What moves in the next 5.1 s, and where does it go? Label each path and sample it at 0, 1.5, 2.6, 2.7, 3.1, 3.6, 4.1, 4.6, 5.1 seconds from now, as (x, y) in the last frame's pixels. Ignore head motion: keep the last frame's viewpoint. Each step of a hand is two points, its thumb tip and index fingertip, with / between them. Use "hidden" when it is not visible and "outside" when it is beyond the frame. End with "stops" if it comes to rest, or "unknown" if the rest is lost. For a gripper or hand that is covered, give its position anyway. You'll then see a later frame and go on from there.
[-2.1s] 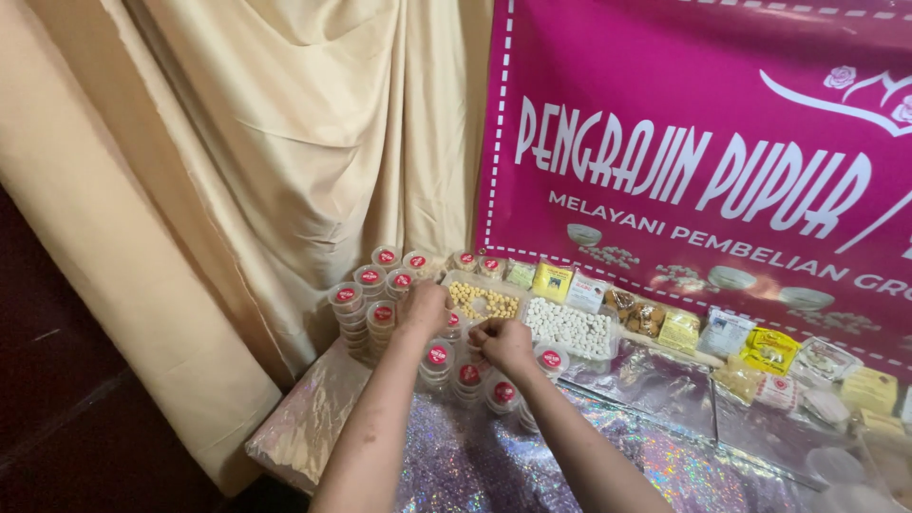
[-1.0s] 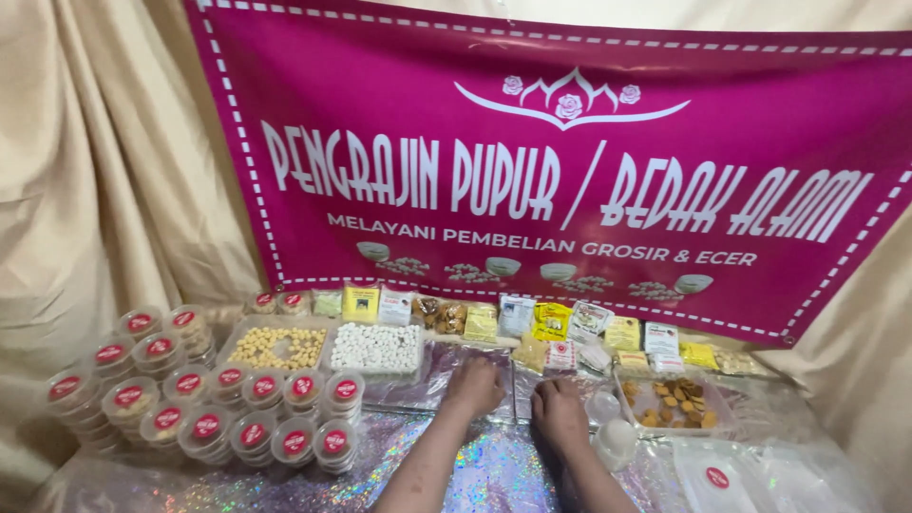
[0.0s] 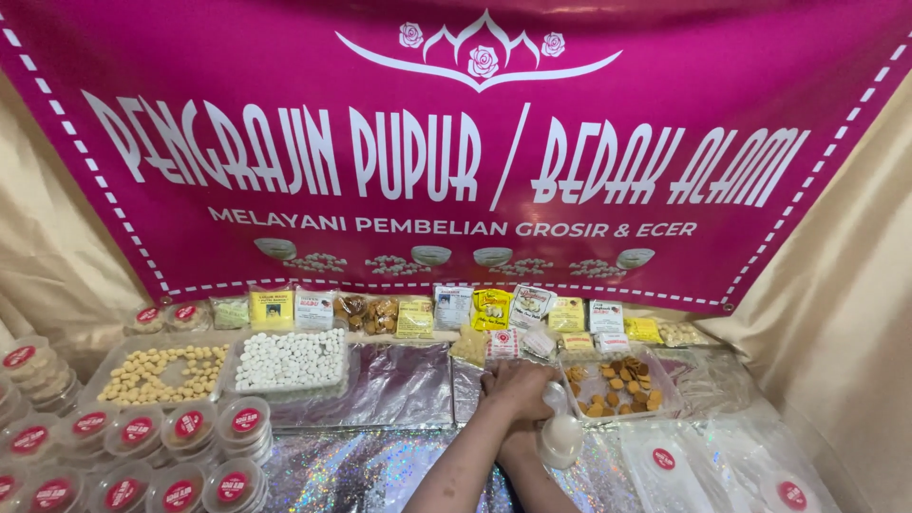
small clear plastic cup: (554, 395) (448, 386) (457, 388) stops
left hand: (546, 415)/(553, 378) (470, 393)/(451, 365) (471, 395)/(440, 379) stops
right hand: (496, 474)/(503, 444) (489, 395)/(491, 376) (485, 399)/(489, 380) (485, 399)/(489, 380) (486, 398)/(486, 381) (485, 399)/(482, 379) (485, 394)/(489, 374) stops

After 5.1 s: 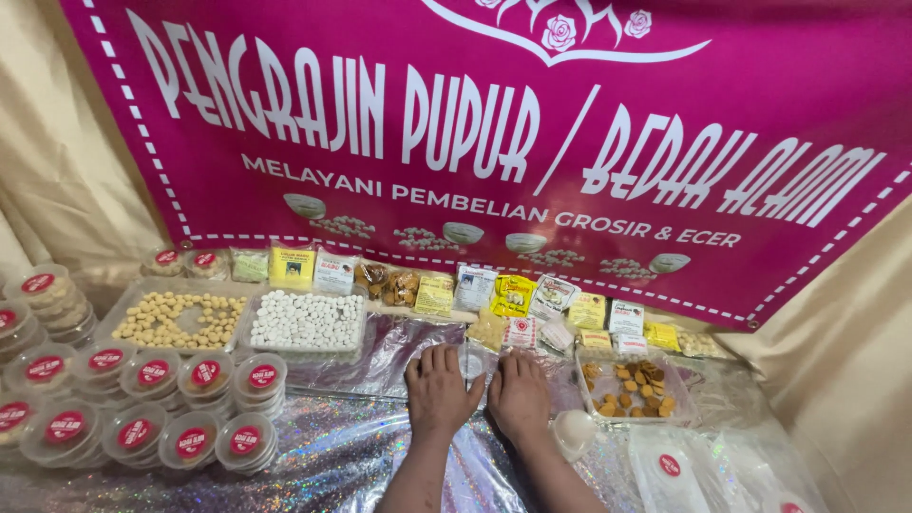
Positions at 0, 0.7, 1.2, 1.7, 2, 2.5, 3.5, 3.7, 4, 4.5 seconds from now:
left hand: (484, 372)/(454, 352) (485, 372)/(456, 353) (489, 370)/(457, 350) (486, 370)/(454, 351) (485, 378)/(456, 352) (481, 383)/(458, 354) (479, 382)/(458, 353) (475, 381)/(459, 353) (464, 386)/(459, 354) (479, 378)/(457, 352)
right hand: (496, 373)/(503, 358) (647, 359)/(647, 360) (637, 360)/(646, 363) (622, 327)/(628, 335) (572, 324)/(579, 320) (487, 347)/(495, 343) (477, 352)/(482, 350) (475, 353)/(481, 350) (474, 355)/(479, 355) (493, 345)/(488, 338)

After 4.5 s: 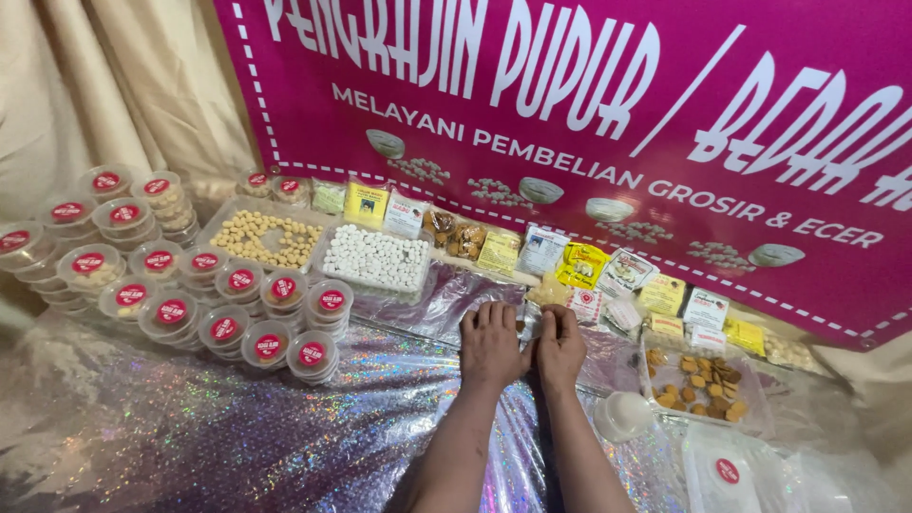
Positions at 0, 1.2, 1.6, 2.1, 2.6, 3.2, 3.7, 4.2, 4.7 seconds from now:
brown powder disc: hidden hidden hidden hidden hidden hidden hidden (740, 303) (592, 299)
right hand: (550, 312)/(547, 304) (561, 313)/(558, 307) (579, 292)/(593, 281) (777, 334)/(775, 332) (752, 393)/(773, 387) (745, 383)/(743, 373) (728, 374)/(740, 382) (730, 300)/(756, 297) (583, 311)/(602, 292)

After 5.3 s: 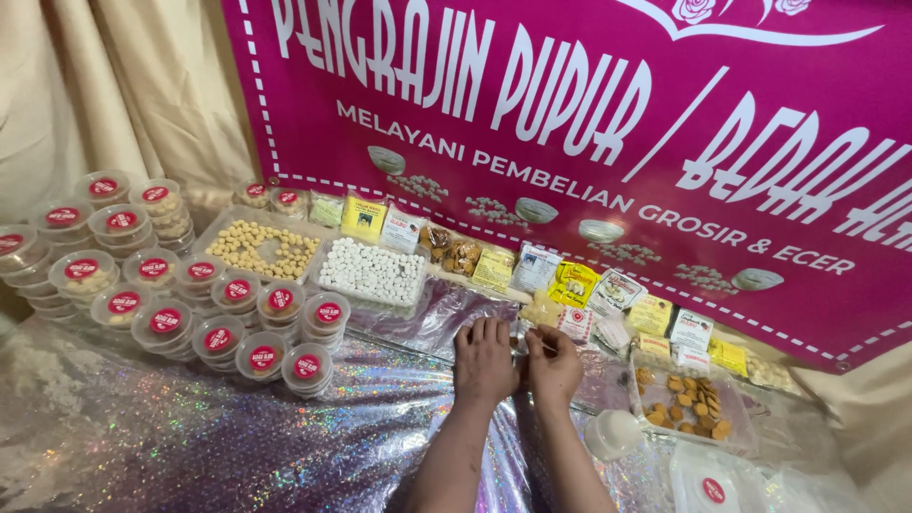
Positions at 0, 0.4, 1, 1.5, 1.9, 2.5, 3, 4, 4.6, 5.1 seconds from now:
right hand: (528, 333)/(542, 327) (522, 337)/(536, 330) (518, 339)/(532, 329) (518, 339)/(536, 327) (521, 342)/(536, 327) (607, 298)/(616, 283) (708, 377)/(710, 380) (702, 392)/(708, 389) (714, 393)/(714, 394) (711, 392)/(711, 397)

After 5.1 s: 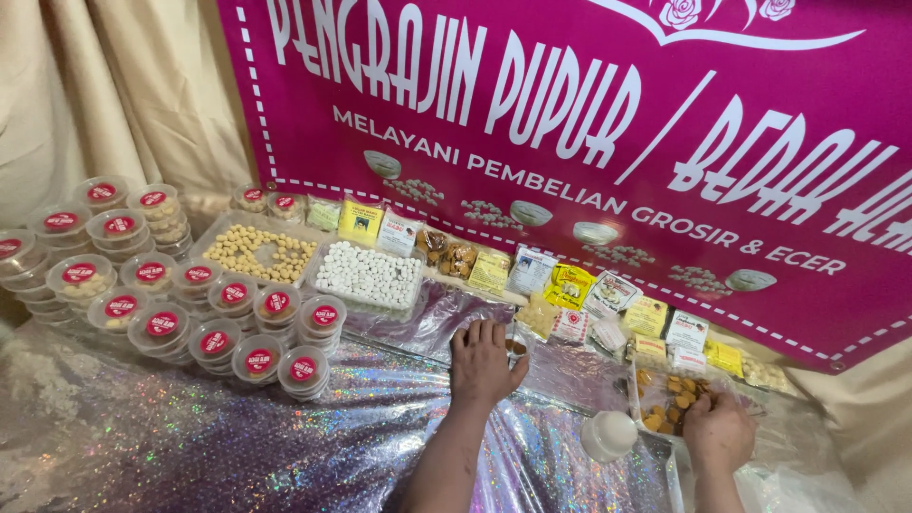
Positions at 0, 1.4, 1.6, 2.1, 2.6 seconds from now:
brown powder disc: hidden (780, 335) (691, 320) (536, 328) (517, 346)
left hand: (528, 355)/(500, 329) (528, 351)/(499, 330) (527, 352)/(499, 331) (528, 353)/(500, 328) (505, 352)/(502, 332)
right hand: (708, 396)/(708, 401) (796, 338)/(794, 335) (708, 322)/(703, 316) (545, 331)/(542, 327) (527, 346)/(521, 350)

